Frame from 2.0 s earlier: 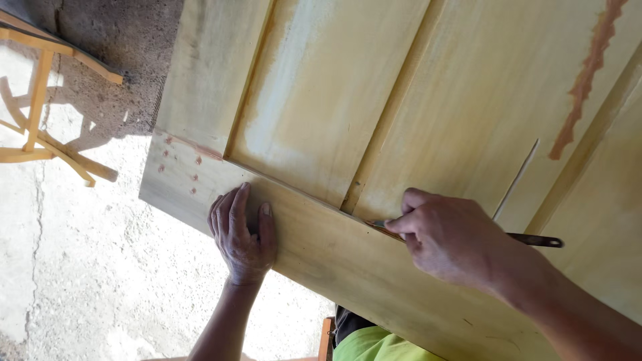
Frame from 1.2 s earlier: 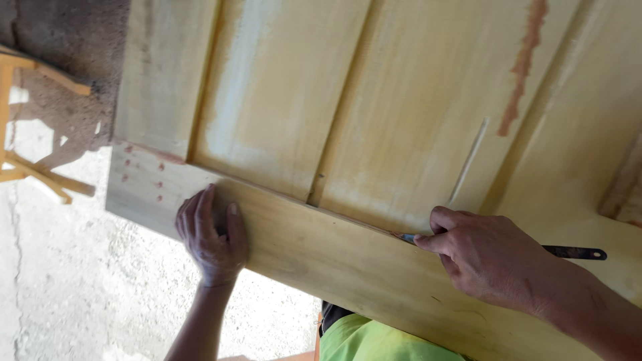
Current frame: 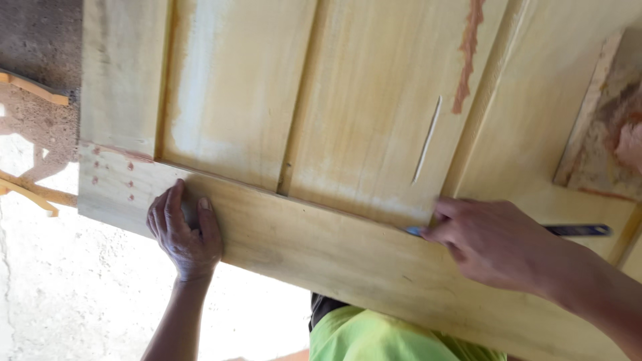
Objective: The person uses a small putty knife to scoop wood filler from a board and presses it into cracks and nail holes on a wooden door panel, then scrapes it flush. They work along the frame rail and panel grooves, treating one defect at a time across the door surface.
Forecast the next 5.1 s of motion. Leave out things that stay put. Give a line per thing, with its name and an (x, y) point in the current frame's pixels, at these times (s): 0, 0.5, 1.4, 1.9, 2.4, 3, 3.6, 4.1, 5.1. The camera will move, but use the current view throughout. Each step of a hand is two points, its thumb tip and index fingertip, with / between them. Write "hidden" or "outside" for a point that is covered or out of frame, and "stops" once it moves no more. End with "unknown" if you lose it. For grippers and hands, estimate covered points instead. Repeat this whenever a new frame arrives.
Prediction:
narrow metal putty knife: (505, 231) (534, 229) (468, 229) (414, 200) (411, 205) (517, 239) (446, 215) outside (578, 167)
left hand: (206, 202)/(183, 182) (212, 200)/(189, 180) (212, 201)/(190, 181) (212, 200)/(190, 180) (212, 198)/(189, 177) (209, 198)/(187, 177) (207, 200)/(186, 178) (200, 186)/(184, 167) (142, 178)/(178, 145)
right hand: (456, 246)/(428, 241) (454, 238)/(429, 233) (426, 240)/(403, 233) (371, 215)/(351, 210) (371, 214)/(352, 197) (463, 239)/(436, 231) (398, 226)/(378, 221) (630, 226)/(633, 201) (563, 162)/(561, 141)

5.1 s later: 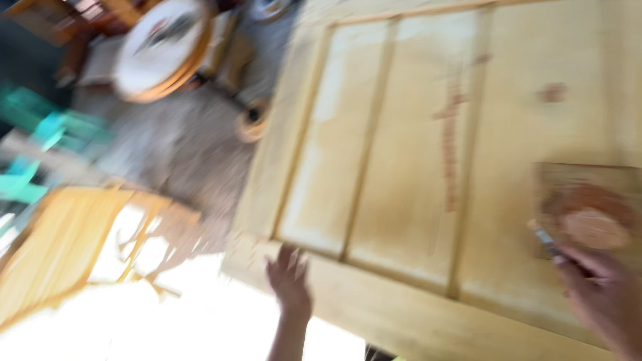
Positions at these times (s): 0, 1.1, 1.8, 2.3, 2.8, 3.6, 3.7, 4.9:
narrow metal putty knife: (568, 261) (346, 236) (386, 277) (380, 271) (387, 273) (402, 281) (402, 285) (381, 281)
left hand: (265, 258)/(283, 241) (347, 241)/(358, 228) (403, 296)/(419, 300) (403, 293)/(419, 299) (411, 300)/(427, 306) (421, 303)/(437, 308) (418, 304)/(435, 307) (401, 302)/(420, 302)
right hand: (553, 257)/(549, 242) (534, 327)/(552, 322) (534, 360)/(570, 355) outside/(572, 356) outside/(575, 357) outside/(575, 357) outside/(574, 357) outside

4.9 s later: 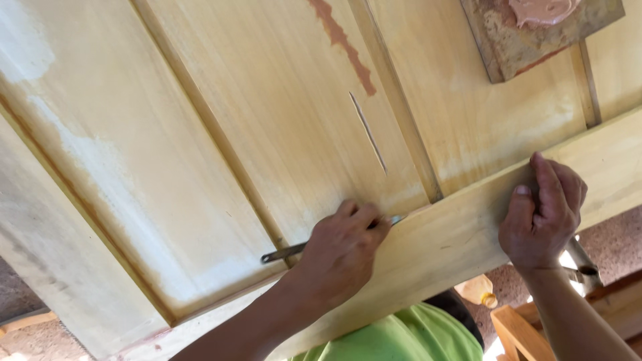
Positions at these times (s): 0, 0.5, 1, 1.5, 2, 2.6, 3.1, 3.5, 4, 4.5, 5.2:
narrow metal putty knife: (333, 239) (352, 227) (328, 288) (635, 60) (597, 36) (572, 106) (530, 104) (560, 91) (503, 117) (494, 119) (582, 94)
left hand: (371, 243)/(388, 223) (388, 234)/(402, 215) (324, 279)/(320, 254) (283, 304)/(249, 304) (292, 280)/(247, 295) (285, 276)/(244, 297) (283, 279)/(244, 301) (283, 277)/(244, 300) (283, 276)/(244, 297) (284, 274)/(245, 295) (280, 280)/(242, 301)
right hand: (527, 193)/(536, 164) (528, 192)/(532, 159) (357, 305)/(352, 259) (618, 60)/(606, 28) (570, 48)/(549, 30) (530, 139)/(498, 142) (520, 139)/(479, 157) (528, 139)/(491, 164) (493, 151)/(455, 166) (475, 157)/(445, 166) (558, 131)/(516, 134)

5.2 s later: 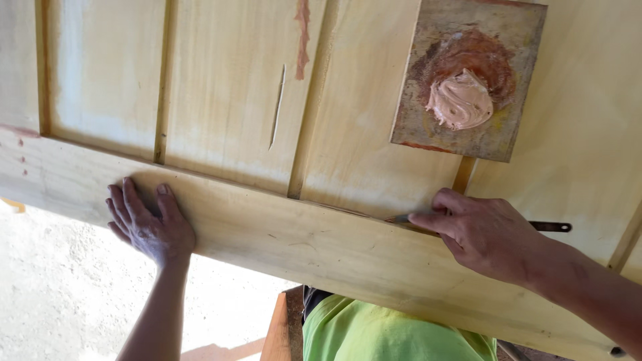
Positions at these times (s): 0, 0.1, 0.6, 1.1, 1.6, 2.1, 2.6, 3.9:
narrow metal putty knife: (480, 223) (479, 227) (457, 208) (494, 200) (404, 194) (404, 200) (387, 199) (504, 215)
right hand: (444, 238)/(417, 218) (447, 239)/(409, 222) (413, 227)/(394, 222) (432, 225)/(416, 226) (366, 209)/(345, 201) (367, 207)/(345, 196) (347, 205)/(332, 203) (447, 240)/(428, 236)

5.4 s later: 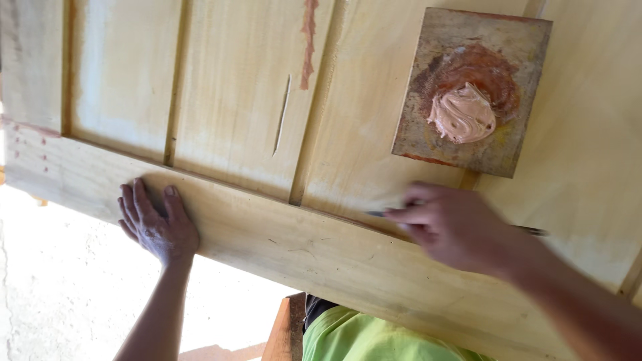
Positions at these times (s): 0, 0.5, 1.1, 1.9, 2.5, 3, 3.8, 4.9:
narrow metal putty knife: (456, 223) (405, 217) (389, 216) (429, 228) (389, 218) (520, 245) (496, 220) (337, 215)
left hand: (170, 186)/(135, 179) (171, 188)/(137, 181) (172, 187)/(138, 180) (170, 189)/(136, 182) (171, 189)/(136, 182) (173, 192)/(144, 177) (219, 197)/(210, 178) (355, 235)/(378, 237)
right hand: (415, 233)/(391, 219) (375, 224)/(357, 214) (356, 225)/(338, 217) (397, 241)/(375, 233) (352, 226)/(330, 215) (494, 238)/(480, 217) (463, 189)/(459, 166) (474, 295)/(529, 297)

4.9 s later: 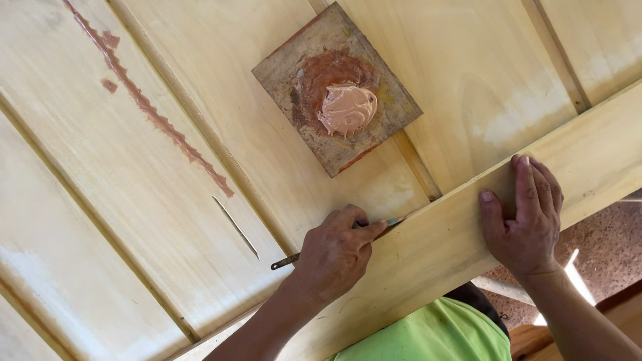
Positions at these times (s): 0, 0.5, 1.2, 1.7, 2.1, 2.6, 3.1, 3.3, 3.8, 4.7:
narrow metal putty knife: (338, 243) (321, 245) (362, 231) (362, 233) (361, 228) (343, 236) (302, 266) (329, 297) (462, 140) (481, 116)
left hand: (364, 243)/(381, 227) (365, 249)/(378, 239) (395, 232)/(402, 219) (396, 238)/(404, 220) (393, 232)/(406, 214) (377, 235)/(393, 217) (322, 273)/(338, 249) (324, 289)/(321, 268) (318, 299)/(294, 292) (287, 302)/(265, 295)
right hand: (487, 194)/(521, 158) (491, 193)/(523, 159) (492, 193)/(523, 158) (494, 192)/(520, 158) (494, 190)/(514, 163) (497, 192)/(514, 161) (500, 207)/(519, 177) (359, 307)/(354, 265) (416, 137)/(399, 123) (439, 132)/(413, 124)

